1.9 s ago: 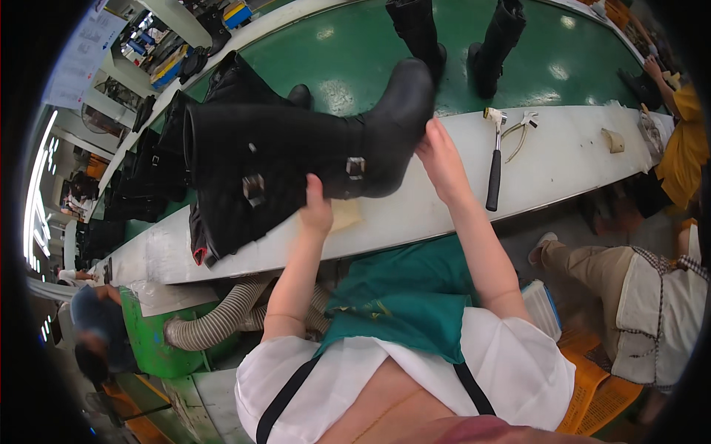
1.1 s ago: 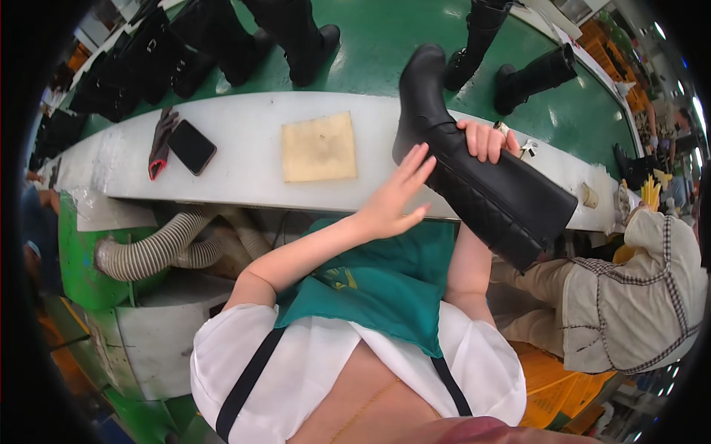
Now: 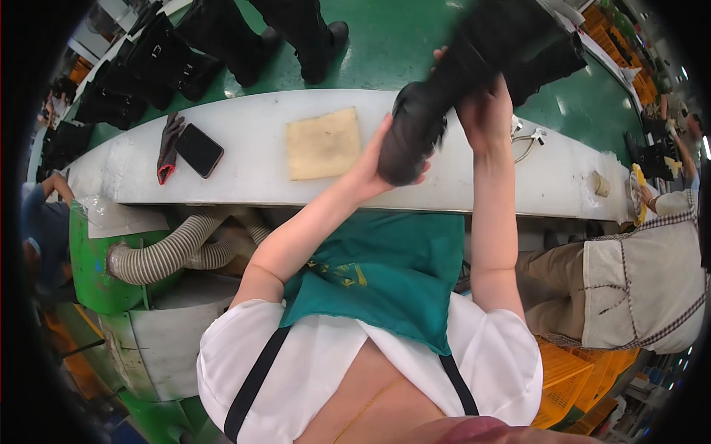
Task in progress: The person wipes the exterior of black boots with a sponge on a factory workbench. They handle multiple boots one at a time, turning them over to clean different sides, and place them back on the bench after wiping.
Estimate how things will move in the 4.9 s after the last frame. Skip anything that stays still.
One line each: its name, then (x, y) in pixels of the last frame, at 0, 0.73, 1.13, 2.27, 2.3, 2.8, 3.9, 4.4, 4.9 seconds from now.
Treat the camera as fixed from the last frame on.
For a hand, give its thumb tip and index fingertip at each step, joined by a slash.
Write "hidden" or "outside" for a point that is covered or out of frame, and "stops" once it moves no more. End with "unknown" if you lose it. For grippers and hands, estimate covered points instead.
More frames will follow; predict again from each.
black quilted buckle boot: (461, 78) (337, 65) outside (488, 32) stops
black quilted buckle boot: (306, 33) (306, 33) (306, 33) (304, 16) (311, 15) (375, 61) (431, 179) (456, 101) (395, 69)
left hand: (388, 117)/(424, 133) (345, 95)/(356, 93) (414, 7)/(411, 9) (298, 22)/(299, 26) (296, 19)/(299, 24) (322, 61)/(332, 52) (352, 131)/(367, 115) (372, 115)/(403, 118) (365, 94)/(404, 104)
right hand: (494, 66)/(466, 48) (368, 154)/(384, 106) (408, 150)/(424, 112) (399, 165)/(407, 134) (399, 164)/(407, 133) (426, 77)/(415, 57) (454, 165)/(448, 193) (437, 33)/(425, 73) (403, 30)/(382, 40)

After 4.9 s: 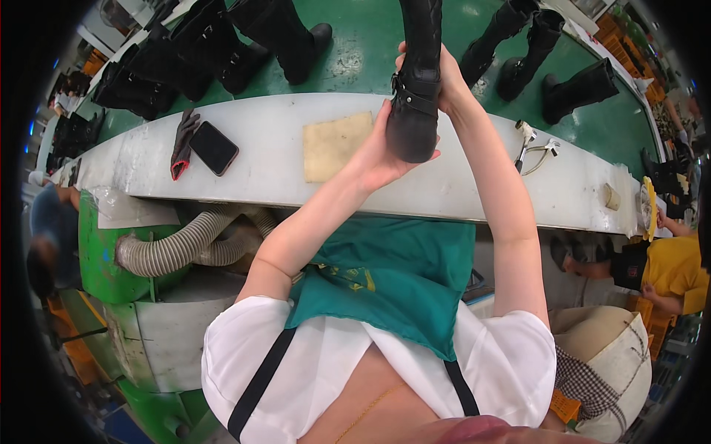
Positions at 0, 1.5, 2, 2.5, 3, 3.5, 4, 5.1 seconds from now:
black quilted buckle boot: (418, 78) (406, 12) (433, 15) stops
black quilted buckle boot: (280, 36) (280, 36) (291, 24) (279, 45) (452, 140) (486, 175) (456, 177) (414, 79)
left hand: (385, 102)/(424, 113) (400, 51)/(389, 39) (302, 57)/(285, 64) (258, 44)/(278, 50) (426, 195)/(427, 160) (410, 143)/(399, 107) (379, 132)/(400, 125) (369, 115)/(397, 118)
right hand: (424, 38)/(404, 48) (444, 169)/(434, 148) (450, 166)/(434, 150) (455, 162)/(437, 149) (471, 98)/(448, 100) (524, 156)/(506, 185) (506, 158)/(487, 192) (393, 131)/(438, 74)

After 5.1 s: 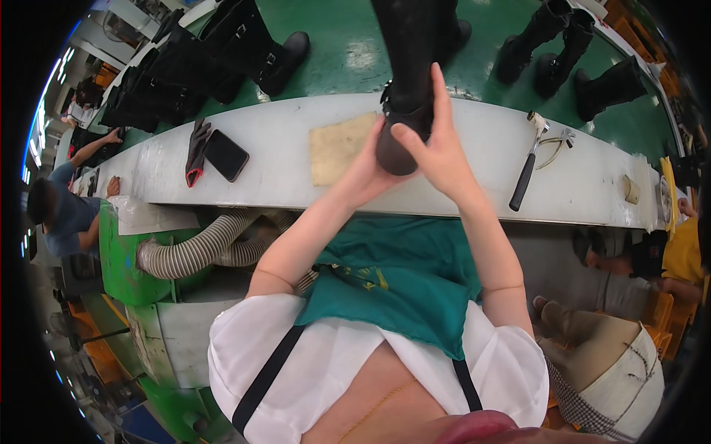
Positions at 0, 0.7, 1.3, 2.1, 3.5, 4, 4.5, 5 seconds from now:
black quilted buckle boot: (407, 78) (324, 124) (335, 109) (410, 6) stops
black quilted buckle boot: (253, 47) (253, 47) (253, 47) (253, 47) (266, 58) (510, 150) (503, 187) (485, 202)
left hand: (370, 117)/(400, 117) (304, 137)/(330, 134) (308, 130)/(330, 125) (374, 53)/(355, 36) (228, 69)/(252, 65) (455, 208)/(469, 176) (414, 146)/(403, 106) (408, 143)/(420, 123)
right hand: (390, 132)/(433, 70) (402, 143)/(409, 110) (412, 138)/(416, 107) (429, 161)/(428, 132) (422, 138)/(411, 115) (506, 85)/(481, 108) (533, 181)/(522, 197) (518, 201)/(502, 219)

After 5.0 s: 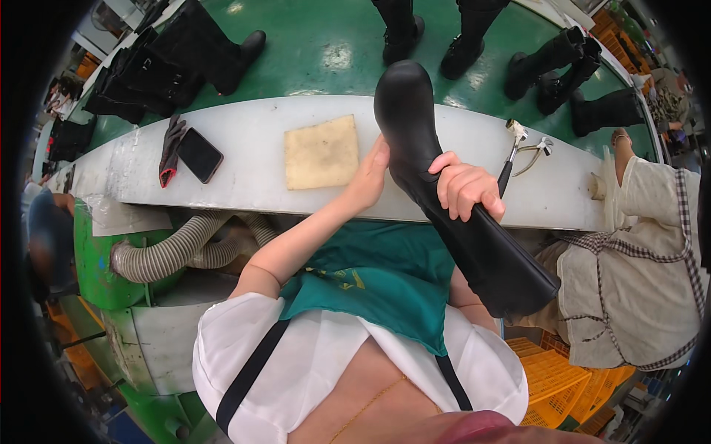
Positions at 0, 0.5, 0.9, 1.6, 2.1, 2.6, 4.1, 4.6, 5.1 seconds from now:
black quilted buckle boot: (455, 200) (482, 186) (387, 74) (306, 93) (340, 5) (390, 3) stops
black quilted buckle boot: (211, 48) (211, 48) (211, 48) (211, 48) (211, 48) (211, 48) (493, 191) (430, 216) (485, 206)
left hand: (384, 145)/(396, 127) (379, 137)/(406, 140) (357, 100)/(399, 110) (269, 122)/(294, 114) (327, 21)/(323, 22) (242, 43)/(212, 25) (448, 241)/(468, 226) (391, 128)/(395, 107) (428, 172)/(417, 142)
right hand: (486, 198)/(471, 216) (495, 110)/(472, 138) (454, 95)/(436, 74) (326, 178)/(338, 121) (386, 185)/(391, 151) (385, 189)/(383, 160) (500, 104)/(473, 150) (461, 201)/(463, 214) (520, 140)/(514, 177)

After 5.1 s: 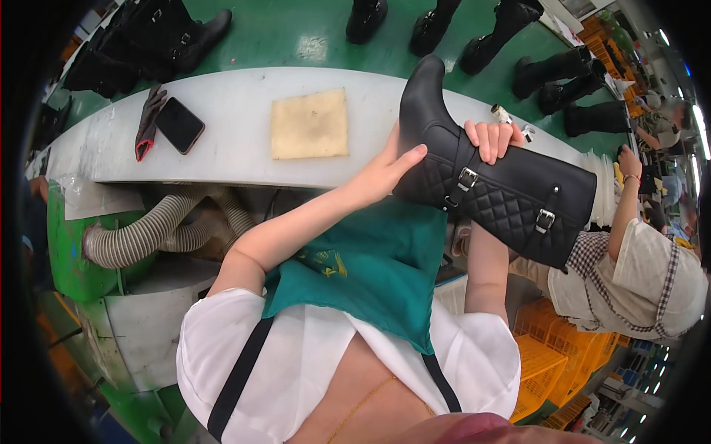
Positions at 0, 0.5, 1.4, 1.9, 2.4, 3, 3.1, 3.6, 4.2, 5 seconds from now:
black quilted buckle boot: (489, 178) (396, 78) (387, 67) (354, 38) outside (349, 8) stops
black quilted buckle boot: (172, 31) (172, 31) (172, 31) (172, 31) (172, 31) (172, 31) outside outside (459, 87) (446, 179)
left hand: (422, 147)/(409, 119) (377, 108)/(418, 121) (362, 120)/(352, 93) (274, 32)/(301, 31) outside (181, 45)/(178, 53) (182, 31)/(163, 41) (140, 11)/(151, 4) (436, 148)/(432, 113) (368, 124)/(365, 94)
right hand: (513, 124)/(506, 159) (488, 83)/(464, 64) (374, 144)/(415, 88) (400, 158)/(415, 114) (392, 156)/(402, 123) (395, 157)/(398, 125) (396, 156)/(398, 127) (389, 157)/(388, 129) (441, 64)/(419, 63) (480, 187)/(465, 184)

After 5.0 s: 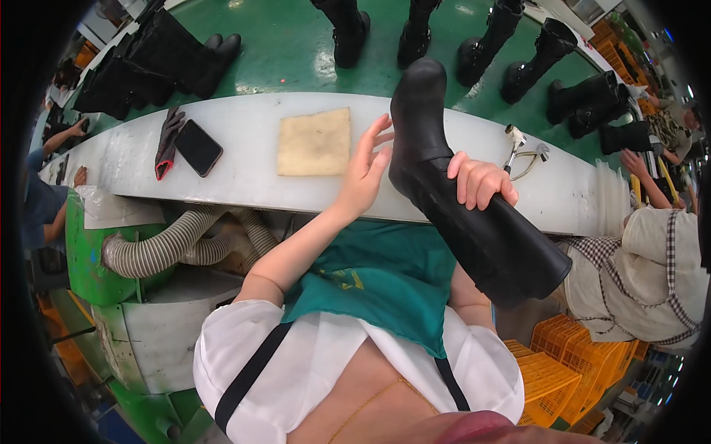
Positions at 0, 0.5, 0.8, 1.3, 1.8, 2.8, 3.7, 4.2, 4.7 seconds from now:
black quilted buckle boot: (467, 200) (470, 196) (476, 195) (409, 94) (403, 100) (407, 88) (327, 143) (369, 144) (377, 127)
left hand: (388, 148)/(385, 117) (389, 150)/(395, 131) (391, 152)/(402, 145) (372, 121)/(412, 129) (362, 124)/(390, 108) (402, 153)/(378, 102) (336, 193)/(337, 174) (353, 206)/(346, 183) (341, 212)/(339, 201)
right hand: (499, 212)/(484, 209) (507, 208)/(489, 211) (511, 151)/(493, 172) (439, 70)/(415, 68) (425, 62)/(401, 70) (423, 69)/(402, 71) (372, 184)/(394, 136) (384, 185)/(406, 138) (380, 194)/(403, 145)

